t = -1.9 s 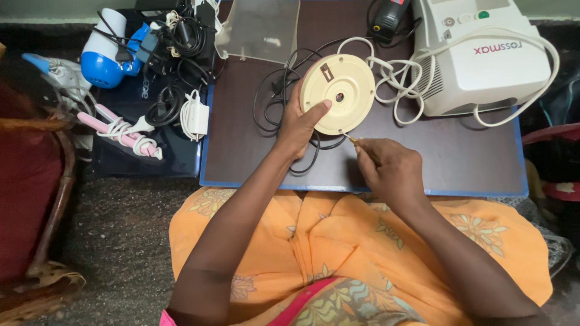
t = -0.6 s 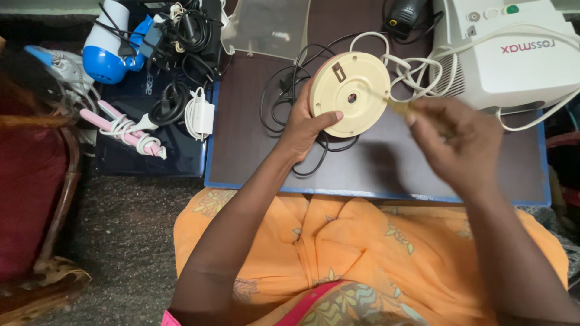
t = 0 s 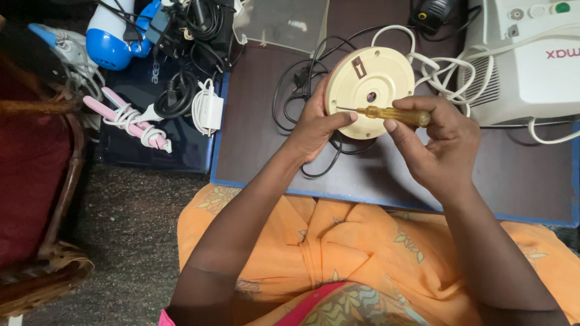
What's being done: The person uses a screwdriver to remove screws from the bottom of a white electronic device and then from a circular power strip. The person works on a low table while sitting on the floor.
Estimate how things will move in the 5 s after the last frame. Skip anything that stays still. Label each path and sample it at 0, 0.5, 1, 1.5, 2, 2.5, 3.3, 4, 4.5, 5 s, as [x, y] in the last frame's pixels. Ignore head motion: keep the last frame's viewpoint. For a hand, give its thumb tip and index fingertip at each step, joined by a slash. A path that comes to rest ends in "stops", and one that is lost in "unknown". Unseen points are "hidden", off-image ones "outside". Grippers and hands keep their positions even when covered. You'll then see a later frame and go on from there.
round cream and pink power strip: [370, 93] [370, 92] [371, 92] [376, 90] [379, 82] [375, 76] [378, 77] [377, 79] [380, 81] [375, 80]
yellow-handled screwdriver: [384, 113] [369, 120] [370, 121] [369, 118] [376, 66] [383, 72] [369, 87] [369, 99] [394, 92] [439, 100]
left hand: [354, 117]/[346, 69] [352, 118]/[345, 69] [351, 118]/[346, 69] [332, 77]/[354, 63] [339, 64]/[359, 51] [333, 61]/[354, 48] [335, 61]/[355, 49] [335, 64]/[354, 52] [341, 69]/[360, 53] [337, 67]/[355, 52]
right hand: [391, 123]/[401, 105] [375, 128]/[387, 116] [367, 131]/[385, 121] [373, 134]/[378, 114] [374, 60]/[396, 59] [383, 75]/[390, 62] [367, 96]/[372, 77] [365, 106]/[374, 94] [396, 95]/[408, 85] [441, 104]/[452, 90]

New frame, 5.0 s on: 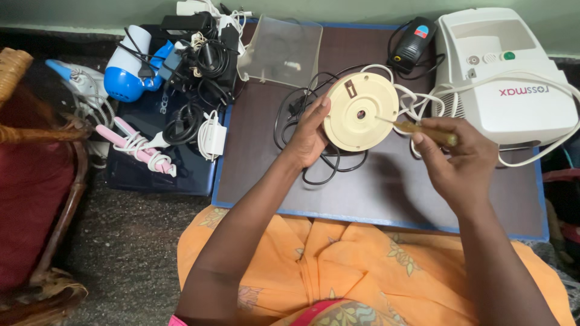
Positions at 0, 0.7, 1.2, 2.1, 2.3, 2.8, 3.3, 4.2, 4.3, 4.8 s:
round cream and pink power strip: [360, 111] [360, 114] [360, 113] [364, 119] [364, 121] [364, 122] stops
yellow-handled screwdriver: [415, 129] [436, 127] [429, 128] [447, 121] [407, 134] [400, 135] [400, 136] [395, 142] [390, 145] [389, 148]
left hand: [327, 100]/[341, 87] [329, 100]/[343, 86] [329, 100]/[342, 86] [338, 110]/[347, 98] [341, 114]/[347, 98] [343, 113]/[350, 93] [346, 116]/[350, 94] [345, 116]/[349, 97] [346, 117]/[349, 93] [348, 119]/[352, 93]
right hand: [417, 133]/[426, 122] [439, 126]/[447, 125] [427, 130]/[437, 123] [450, 130]/[467, 121] [411, 144]/[426, 131] [402, 145]/[417, 133] [401, 146]/[418, 135] [400, 152]/[402, 138] [394, 161]/[397, 143] [395, 152]/[393, 149]

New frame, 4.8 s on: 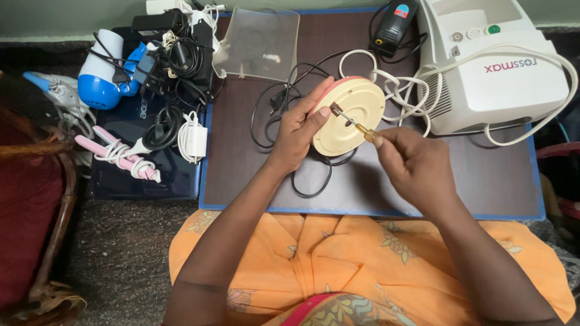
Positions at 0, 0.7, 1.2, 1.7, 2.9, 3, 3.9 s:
round cream and pink power strip: [347, 116] [347, 115] [346, 115] [348, 116] [348, 114] [348, 114] [332, 116]
left hand: [328, 110]/[331, 82] [328, 111]/[331, 83] [327, 111]/[333, 83] [330, 112]/[333, 84] [333, 115]/[331, 83] [333, 115]/[331, 83] [312, 103]/[317, 79]
right hand: [378, 141]/[377, 138] [381, 146]/[385, 131] [384, 145]/[388, 134] [384, 146]/[388, 135] [373, 158]/[381, 138] [374, 152]/[383, 137] [384, 140]/[389, 125]

